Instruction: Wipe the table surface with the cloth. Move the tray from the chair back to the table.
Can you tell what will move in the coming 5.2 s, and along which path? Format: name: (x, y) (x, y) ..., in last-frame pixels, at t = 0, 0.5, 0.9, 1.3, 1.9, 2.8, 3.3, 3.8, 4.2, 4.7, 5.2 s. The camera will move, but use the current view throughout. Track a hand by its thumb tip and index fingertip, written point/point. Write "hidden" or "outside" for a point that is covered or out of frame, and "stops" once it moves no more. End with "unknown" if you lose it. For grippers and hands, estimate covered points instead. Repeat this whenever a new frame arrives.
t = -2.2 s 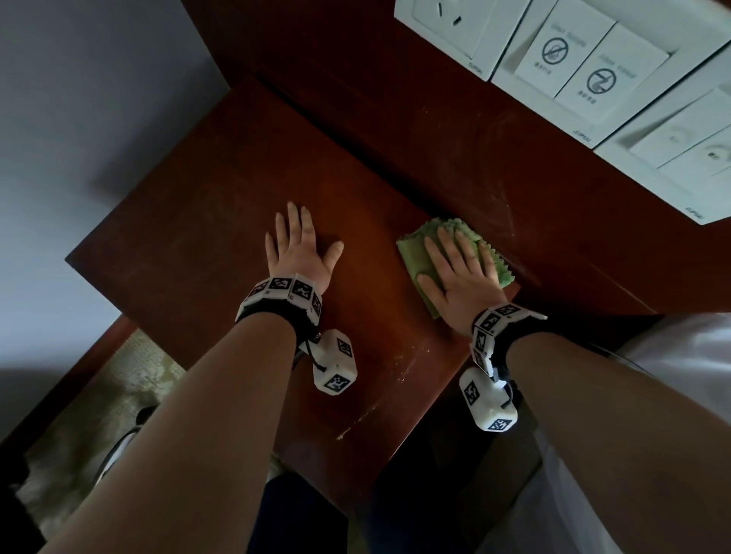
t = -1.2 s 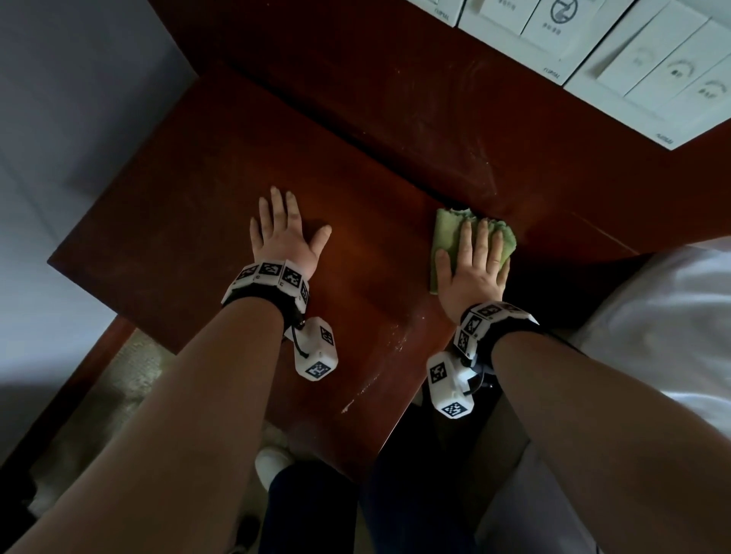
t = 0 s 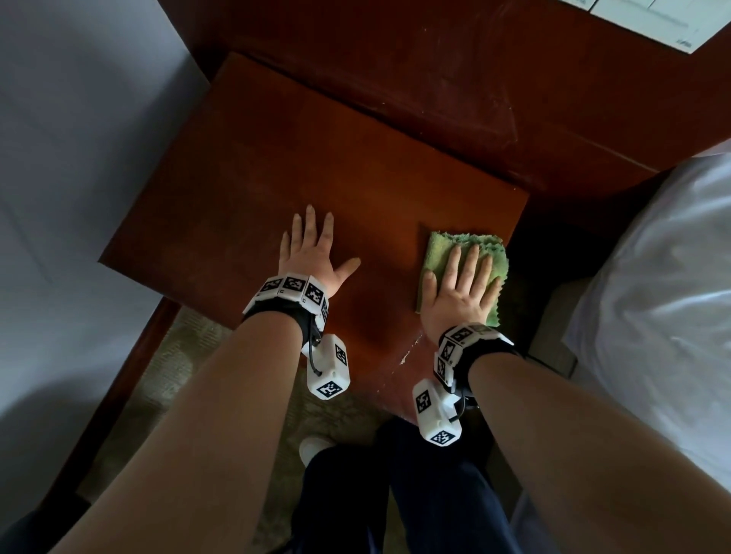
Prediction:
green cleaning cloth: (463, 278) (441, 322) (423, 360) (413, 386) (366, 362) (332, 310) (321, 312) stops
left hand: (358, 258)/(329, 213) (347, 305)/(326, 251) (333, 335)/(318, 279) (323, 344)/(314, 290) (289, 331)/(280, 281) (268, 340)/(252, 297) (264, 395)/(239, 366) (217, 504)/(179, 478) outside outside outside
right hand: (430, 273)/(461, 245) (402, 320)/(434, 292) (382, 359)/(419, 332) (372, 379)/(412, 361) (317, 363)/(350, 334) (302, 340)/(303, 297) (304, 342)/(297, 306) (233, 432)/(217, 409) outside/(131, 541) outside outside

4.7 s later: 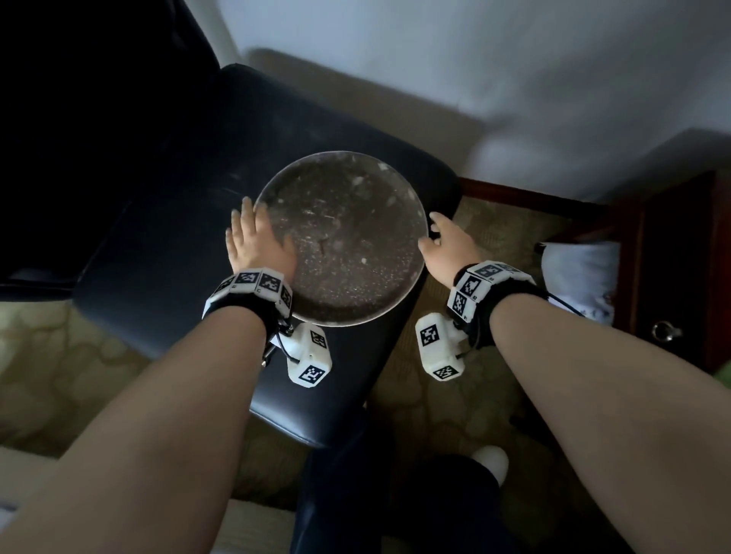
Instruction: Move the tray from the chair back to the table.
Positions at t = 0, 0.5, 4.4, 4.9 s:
left hand: (288, 234)/(258, 200) (269, 226)/(241, 216) unknown
right hand: (423, 235)/(432, 213) (405, 220)/(426, 203) unknown

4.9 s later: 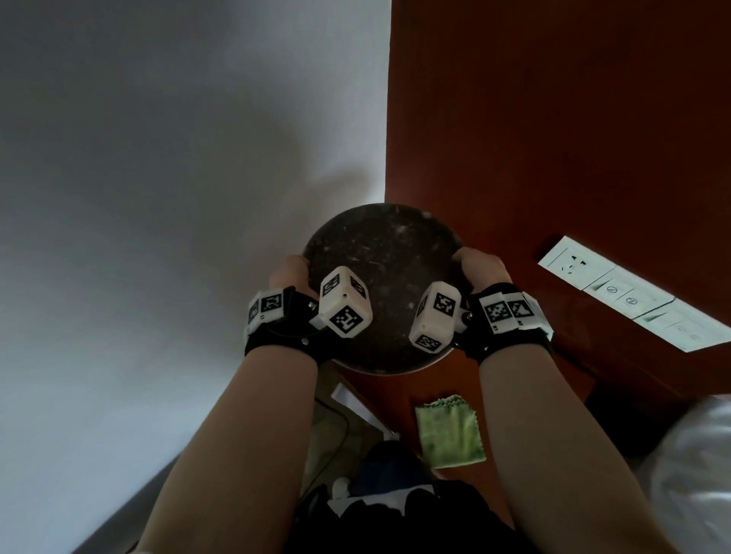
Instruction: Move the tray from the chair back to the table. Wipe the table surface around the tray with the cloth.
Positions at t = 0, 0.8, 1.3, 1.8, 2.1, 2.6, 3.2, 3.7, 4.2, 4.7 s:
round dark speckled tray: hidden (405, 340) (413, 319) (419, 310) stops

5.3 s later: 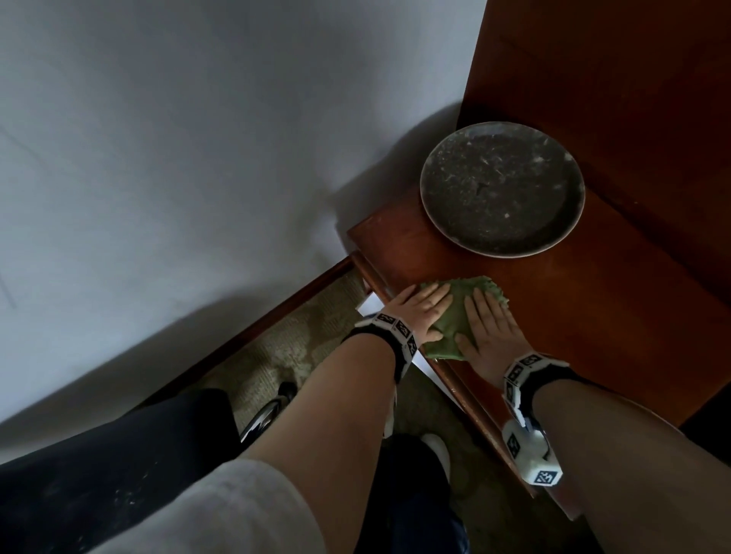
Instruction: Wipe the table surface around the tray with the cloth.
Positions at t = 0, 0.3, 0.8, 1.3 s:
green cleaning cloth: (457, 318) (434, 289) (394, 241) (392, 235)
left hand: (442, 332)/(451, 292) (415, 304)/(424, 266) (375, 247)/(381, 220) (369, 241)/(376, 214)
right hand: (461, 331)/(468, 293) (432, 303)/(440, 267) (387, 252)/(398, 221) (384, 247)/(394, 216)

